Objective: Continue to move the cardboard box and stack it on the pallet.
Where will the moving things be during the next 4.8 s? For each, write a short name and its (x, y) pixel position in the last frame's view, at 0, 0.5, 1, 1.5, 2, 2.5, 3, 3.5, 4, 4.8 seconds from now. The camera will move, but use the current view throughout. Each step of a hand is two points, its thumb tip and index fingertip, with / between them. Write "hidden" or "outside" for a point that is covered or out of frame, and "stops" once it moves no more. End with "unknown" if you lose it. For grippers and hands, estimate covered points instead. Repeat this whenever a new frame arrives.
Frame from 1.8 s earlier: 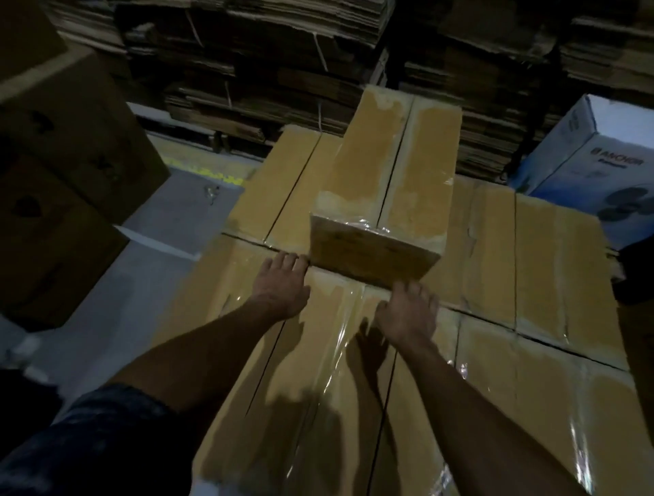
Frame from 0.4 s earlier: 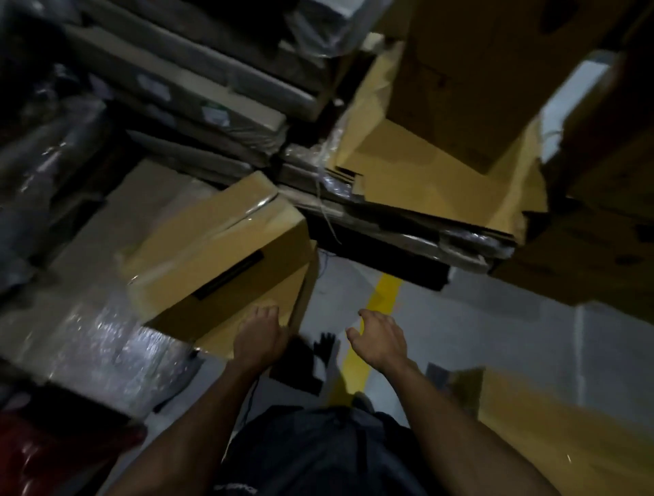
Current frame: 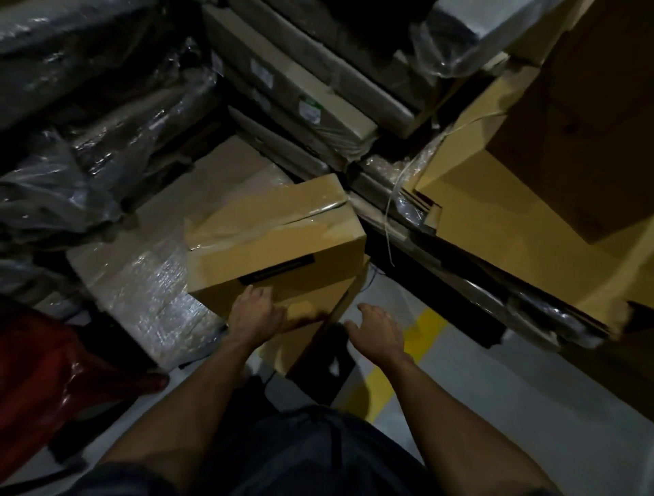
brown cardboard box with clear tape: (276, 245) (249, 215) (235, 219) (257, 234) (265, 240) (265, 239) (259, 246) (306, 334) outside outside
left hand: (281, 304)/(269, 289) (240, 234)/(243, 225) (219, 206)/(224, 196) (266, 193)/(258, 189) (278, 205)/(269, 206) (275, 201)/(271, 205) (267, 191)/(271, 183) (306, 263)/(324, 218) (452, 432)/(479, 340) outside
right hand: (347, 319)/(360, 308) (275, 267)/(300, 271) (247, 255)/(277, 268) (268, 249)/(290, 275) (272, 249)/(293, 269) (274, 253)/(295, 272) (274, 262)/(301, 290) (328, 388)/(385, 434) outside outside

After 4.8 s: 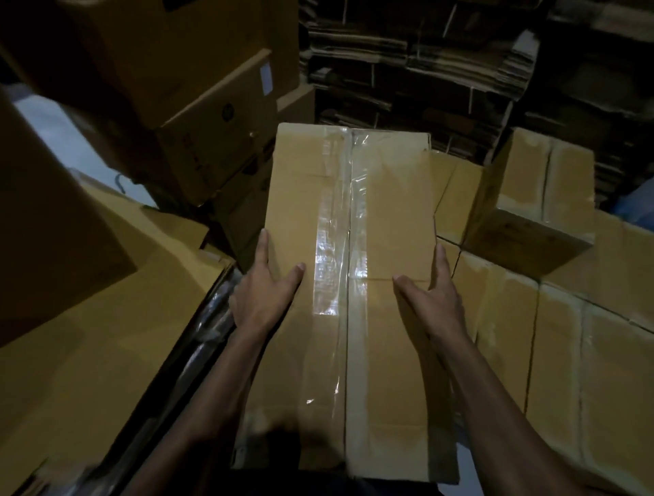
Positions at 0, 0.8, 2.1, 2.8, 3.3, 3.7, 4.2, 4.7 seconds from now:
brown cardboard box with clear tape: (347, 297) (359, 168) (434, 127) (450, 142) (453, 140) (453, 146) (465, 146) (467, 149)
left hand: (299, 261)/(258, 226) (336, 134)/(319, 112) (422, 114)/(418, 99) (435, 133)/(438, 120) (470, 119)/(480, 112) (474, 123)/(478, 118) (479, 120)/(479, 117) (484, 123)/(482, 121)
right hand: (400, 273)/(446, 242) (398, 158)/(437, 152) (468, 116)/(488, 130) (460, 149)/(477, 155) (443, 161)/(449, 177) (448, 168)/(433, 193) (460, 172)/(456, 192) (465, 176)/(463, 196)

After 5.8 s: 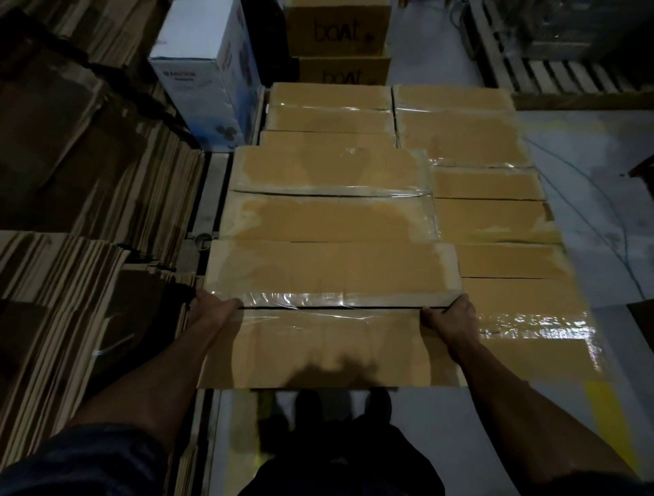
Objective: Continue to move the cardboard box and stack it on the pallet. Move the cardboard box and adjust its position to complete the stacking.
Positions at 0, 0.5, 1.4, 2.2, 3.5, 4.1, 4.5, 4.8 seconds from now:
brown cardboard box with clear tape: (331, 310) (332, 313) (355, 297) (360, 293) (348, 310) (308, 289) stops
left hand: (239, 302)/(200, 294) (275, 311)/(249, 281) (469, 252)/(426, 240) (453, 252)/(430, 244) (496, 302)/(486, 274) (615, 385)/(587, 364) outside outside
right hand: (421, 309)/(459, 300) (425, 324)/(451, 312) (460, 298)/(449, 303) (458, 301)/(452, 292) (547, 377)/(552, 374) outside outside outside

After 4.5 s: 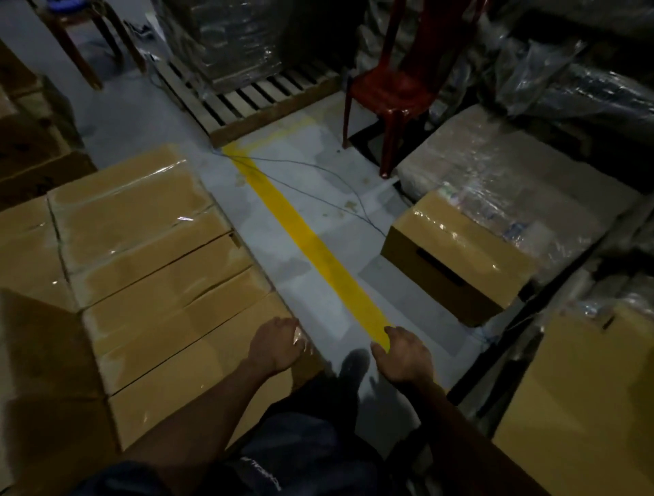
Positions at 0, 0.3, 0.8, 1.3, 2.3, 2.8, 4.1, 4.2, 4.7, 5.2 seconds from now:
cardboard box with white label and blue-printed tape: (12, 70) (12, 70) (12, 70) (12, 70) (12, 70) (12, 70) (12, 70) outside outside (18, 123)
left hand: (302, 339)/(294, 329) (316, 260)/(305, 251) (292, 172)/(279, 184) (242, 97)/(233, 119) (83, 30)/(75, 49) (28, 20)/(25, 33) outside outside outside outside
right hand: (374, 341)/(387, 326) (380, 242)/(389, 237) (338, 146)/(339, 140) (270, 78)/(267, 76) (109, 23)/(109, 26) (40, 1)/(41, 4) outside outside outside outside

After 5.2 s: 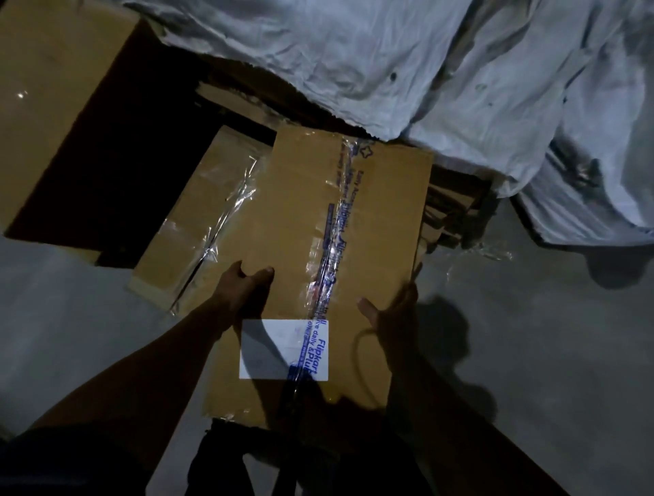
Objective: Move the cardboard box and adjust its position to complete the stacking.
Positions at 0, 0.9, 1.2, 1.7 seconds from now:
cardboard box with white label and blue-printed tape: (322, 281) (225, 292) (134, 298) outside
left hand: (273, 265)/(239, 265) outside outside outside
right hand: (353, 298)/(402, 280) (78, 382)/(181, 278) outside outside

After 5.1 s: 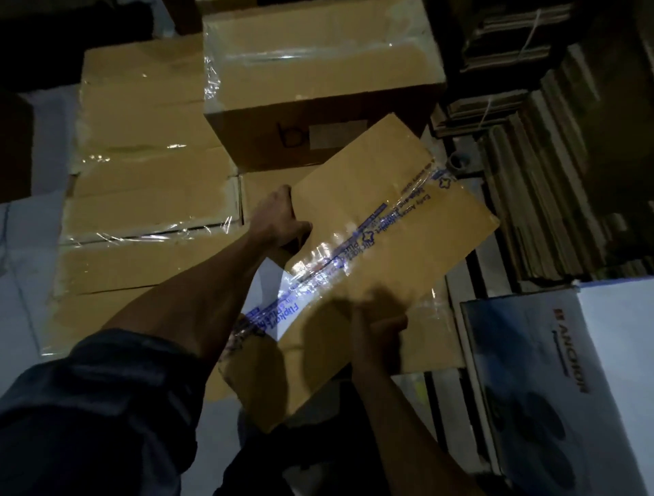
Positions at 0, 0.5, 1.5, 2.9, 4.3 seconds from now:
cardboard box with white label and blue-printed tape: (345, 266) (336, 257) (321, 254) (340, 157) (330, 163)
left hand: (314, 224)/(290, 197) (282, 245)/(248, 225) (226, 282)/(218, 315) (239, 152)/(210, 163) (255, 246)/(238, 226)

